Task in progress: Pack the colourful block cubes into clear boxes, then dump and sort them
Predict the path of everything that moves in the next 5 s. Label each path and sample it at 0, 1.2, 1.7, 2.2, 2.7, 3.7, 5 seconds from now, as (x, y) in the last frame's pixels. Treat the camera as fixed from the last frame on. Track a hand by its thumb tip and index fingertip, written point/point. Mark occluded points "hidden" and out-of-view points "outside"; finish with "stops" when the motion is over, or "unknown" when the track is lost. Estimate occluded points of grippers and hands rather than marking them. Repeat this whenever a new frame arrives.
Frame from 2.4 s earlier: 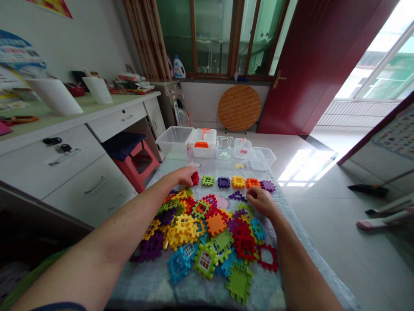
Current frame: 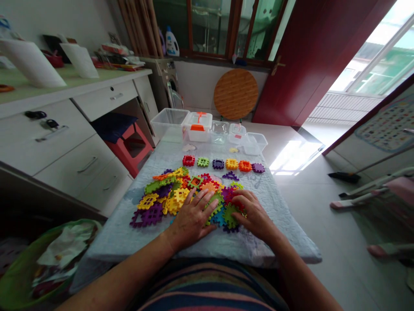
solid green square tile: (231, 217) (215, 203) (212, 188) (209, 188) (194, 187) stops
left hand: (216, 227)/(219, 203) (149, 172)/(150, 172) (155, 174)/(156, 174) (158, 174)/(160, 171) (160, 175)/(162, 174) (156, 179)/(160, 174) (156, 179)/(159, 174)
right hand: (234, 213)/(230, 204) (221, 185)/(219, 190) (213, 191)/(213, 184) (204, 195)/(206, 183) (211, 182)/(208, 179) (219, 183)/(219, 185) (217, 188)/(213, 179)

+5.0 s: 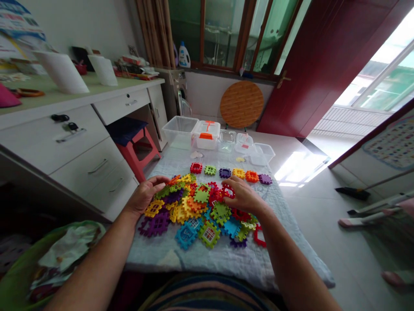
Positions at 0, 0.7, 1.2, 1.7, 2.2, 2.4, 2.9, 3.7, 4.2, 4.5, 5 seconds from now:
red square frame tile: (227, 194) (221, 193) (210, 170) (194, 166) stops
left hand: (166, 185)/(169, 181) (166, 185)/(169, 181) (167, 185)/(169, 182) (166, 185)/(169, 181) (166, 184)/(169, 181) (166, 185)/(169, 181) (167, 185)/(169, 182) (194, 181)/(194, 180) (196, 185)/(198, 187) (198, 187)/(201, 188) (176, 174)/(176, 175)
right hand: (226, 198)/(222, 189) (221, 201)/(217, 188) (209, 177)/(206, 165) (194, 170)/(193, 158) (194, 172)/(193, 161) (194, 173)/(192, 162) (217, 167)/(215, 153) (252, 195)/(249, 193) (251, 195)/(249, 194) (252, 195)/(249, 194) (247, 202)/(244, 197)

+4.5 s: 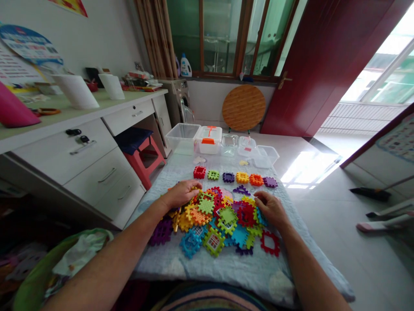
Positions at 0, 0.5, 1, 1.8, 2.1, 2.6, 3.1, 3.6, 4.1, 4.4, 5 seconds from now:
light blue window tile: hidden hidden (261, 218) (261, 214) (260, 211) (262, 214) (261, 213) (269, 206) (266, 204) (265, 210) hidden
left hand: (201, 192)/(204, 193) (178, 180)/(179, 181) (179, 187)/(178, 185) stops
right hand: (256, 199)/(254, 199) (252, 207)/(248, 202) (249, 203)/(249, 201) (252, 211)/(249, 196) (251, 208)/(249, 195) (259, 223)/(258, 206) (256, 222)/(257, 207) (263, 208)/(261, 197) (256, 204)/(255, 192) (257, 219)/(253, 200) (252, 221)/(251, 207)

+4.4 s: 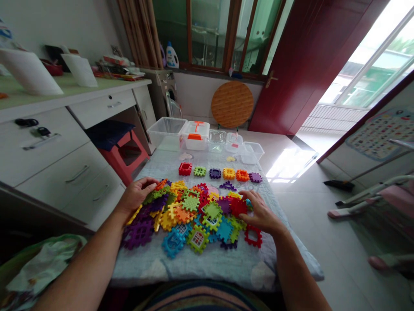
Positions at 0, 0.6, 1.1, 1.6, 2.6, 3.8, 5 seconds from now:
solid red square tile: (239, 207) (239, 206) (236, 205) (236, 202) (181, 165) stops
right hand: (242, 213)/(238, 195) (237, 216)/(236, 202) (232, 215)/(234, 194) (236, 209)/(234, 198) (180, 171)/(184, 163) (190, 174)/(188, 159) (206, 191)/(199, 193)

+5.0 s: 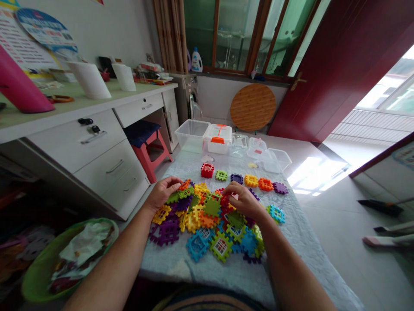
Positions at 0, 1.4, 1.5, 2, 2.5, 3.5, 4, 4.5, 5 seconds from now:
red cut-out square tile: hidden hidden (252, 220) (252, 220) (255, 217) (244, 205) (243, 206) (255, 203) (255, 204)
right hand: (230, 198)/(223, 199) (256, 213)/(250, 206) (257, 212)/(251, 205) (260, 213)/(257, 215) (260, 225)/(252, 206) (242, 209)/(241, 200) (242, 214)/(238, 202) (255, 210)/(250, 194) (253, 211)/(251, 195)

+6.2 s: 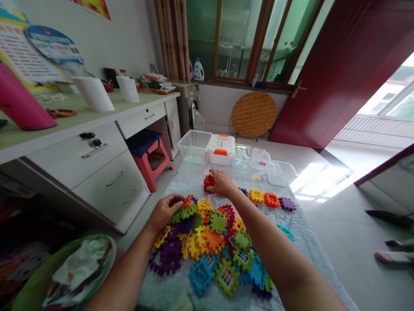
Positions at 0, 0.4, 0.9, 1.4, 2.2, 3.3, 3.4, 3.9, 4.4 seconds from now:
red tile with white window: hidden hidden hidden hidden (232, 240) (236, 236) (238, 230) stops
right hand: (208, 188)/(208, 175) (210, 188)/(210, 170) (243, 217)/(236, 209) (236, 213)/(226, 206) (268, 235)/(261, 231) (236, 239)/(228, 228) (236, 234)/(231, 222) (243, 231)/(242, 229) (240, 239)/(232, 223)

